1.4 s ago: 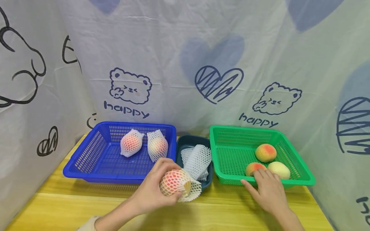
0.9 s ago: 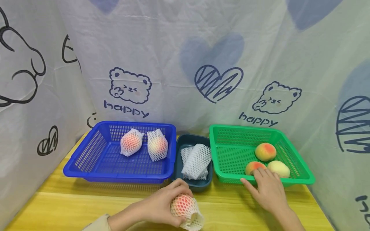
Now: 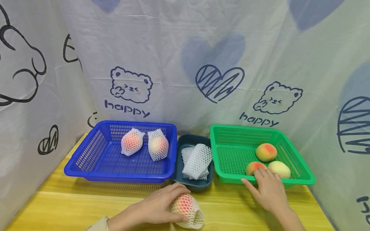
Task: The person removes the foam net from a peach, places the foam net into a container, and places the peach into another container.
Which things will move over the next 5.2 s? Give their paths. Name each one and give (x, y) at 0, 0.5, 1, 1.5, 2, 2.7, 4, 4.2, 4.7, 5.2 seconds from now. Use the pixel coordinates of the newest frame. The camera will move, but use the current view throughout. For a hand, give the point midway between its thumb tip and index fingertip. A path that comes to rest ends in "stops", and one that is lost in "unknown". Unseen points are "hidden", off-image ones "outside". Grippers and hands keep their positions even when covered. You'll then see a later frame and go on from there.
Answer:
left hand: (188, 200) (186, 198) (169, 174) (143, 166) (138, 173) stops
right hand: (242, 175) (242, 176) (242, 176) (242, 176) (242, 175) (241, 173) (200, 181) (192, 186) (178, 200) (173, 203)

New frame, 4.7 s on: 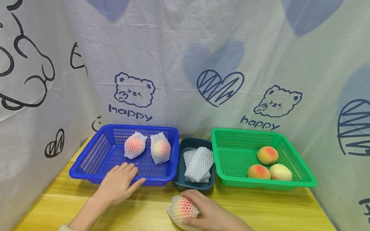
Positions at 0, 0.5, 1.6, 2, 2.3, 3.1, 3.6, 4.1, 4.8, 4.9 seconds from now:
peach: (184, 210) (183, 211) (190, 191) (195, 170) (194, 165) (190, 167) (187, 162) (180, 154) stops
white foam net: (184, 212) (182, 213) (187, 191) (194, 170) (193, 165) (189, 165) (187, 162) (180, 154) stops
left hand: (141, 175) (142, 175) (143, 175) (152, 162) (169, 151) (186, 157) (183, 152) (175, 147) stops
right hand: (180, 202) (176, 205) (185, 184) (192, 166) (190, 163) (184, 167) (186, 162) (201, 156) (192, 160) (192, 159)

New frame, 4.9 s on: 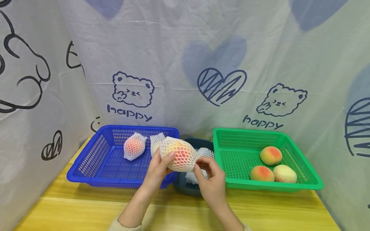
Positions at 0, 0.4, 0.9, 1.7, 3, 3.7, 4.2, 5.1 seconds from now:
peach: (179, 155) (182, 157) (185, 159) (187, 163) (191, 162) (192, 162) (195, 160) (228, 150)
white foam net: (179, 155) (182, 157) (184, 158) (186, 162) (184, 157) (178, 155) (175, 154) (176, 151)
left hand: (173, 148) (176, 149) (178, 149) (183, 152) (179, 150) (174, 148) (170, 148) (169, 149)
right hand: (193, 161) (195, 158) (193, 159) (193, 162) (195, 160) (194, 158) (194, 156) (228, 146)

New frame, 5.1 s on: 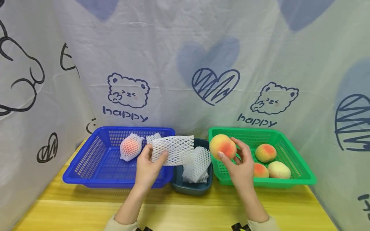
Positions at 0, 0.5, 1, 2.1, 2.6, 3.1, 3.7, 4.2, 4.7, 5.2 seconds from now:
peach: (223, 148) (247, 146) (252, 151) (246, 155) stops
white foam net: (172, 150) (191, 154) (200, 163) (200, 165) (195, 165) (196, 165) (197, 164) (195, 166) stops
left hand: (165, 148) (178, 150) (193, 164) (200, 171) (196, 174) (197, 170) (199, 168) (179, 159) (152, 141) (135, 124)
right hand: (222, 144) (242, 140) (246, 145) (241, 148) (240, 146) (242, 146) (247, 161) (241, 175) stops

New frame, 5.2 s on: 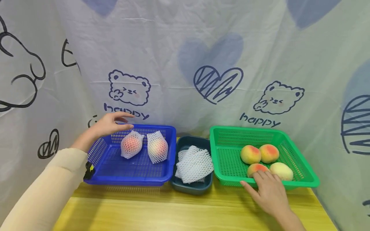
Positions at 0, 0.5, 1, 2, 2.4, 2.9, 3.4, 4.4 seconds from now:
peach in white foam net: (132, 144) (132, 144) (132, 144) (131, 131) (135, 124) (144, 130) (156, 158) (182, 212)
left hand: (135, 122) (129, 130) (133, 138) (134, 125) (136, 118) (144, 123) (156, 150) (180, 204)

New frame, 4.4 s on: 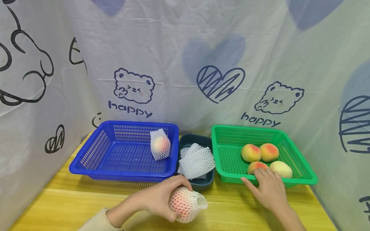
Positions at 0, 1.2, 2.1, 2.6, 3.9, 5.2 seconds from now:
left hand: (183, 199) (186, 195) (180, 187) (159, 169) (142, 171) (141, 173)
right hand: (242, 174) (241, 174) (242, 174) (241, 174) (242, 173) (212, 170)

